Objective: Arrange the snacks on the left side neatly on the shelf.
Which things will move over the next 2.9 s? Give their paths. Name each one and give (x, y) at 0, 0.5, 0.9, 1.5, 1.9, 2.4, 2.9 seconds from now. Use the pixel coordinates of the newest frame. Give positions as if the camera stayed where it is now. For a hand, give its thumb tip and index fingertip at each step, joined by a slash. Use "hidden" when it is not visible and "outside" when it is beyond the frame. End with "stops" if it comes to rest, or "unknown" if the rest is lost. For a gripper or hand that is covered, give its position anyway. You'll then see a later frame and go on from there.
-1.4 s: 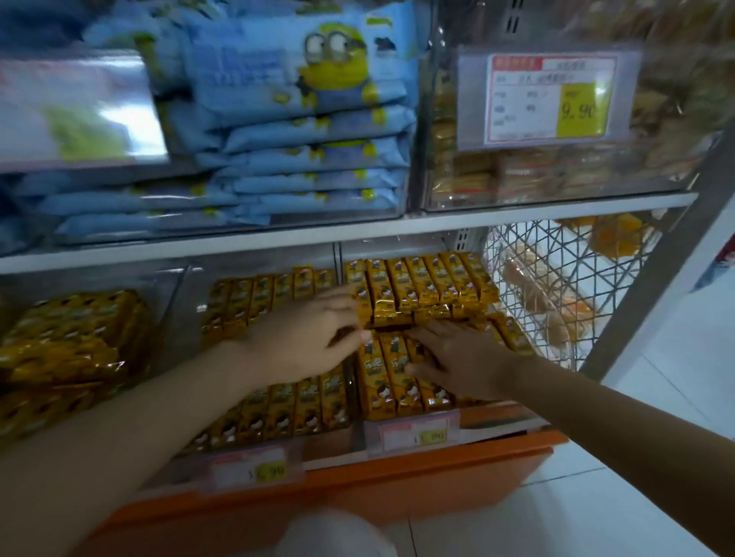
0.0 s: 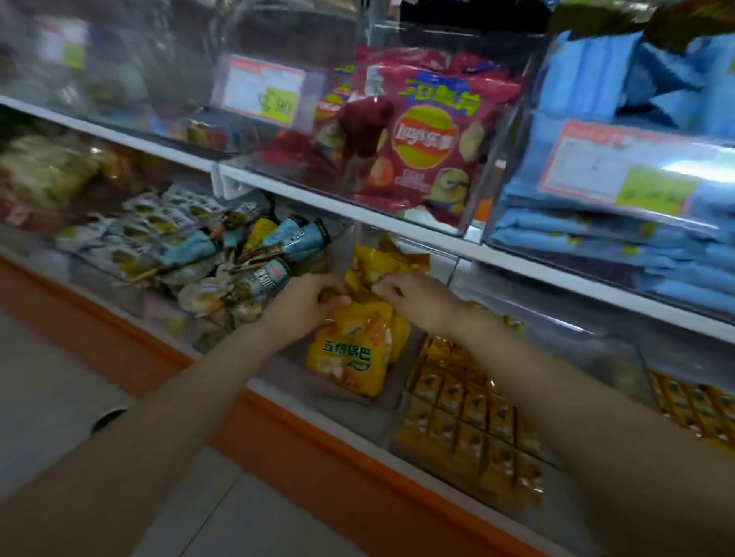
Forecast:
left hand: (350, 298)/(347, 299) (358, 287)/(351, 271) (371, 257)/(362, 253) (366, 282)/(367, 276) (355, 274)/(357, 273) (346, 302)/(334, 302) (342, 307)/(331, 315)
right hand: (367, 287)/(376, 306) (383, 269)/(397, 263) (402, 264)/(406, 261) (391, 278)/(393, 276) (391, 294)/(397, 294) (369, 317)/(379, 324) (380, 295)/(393, 268)

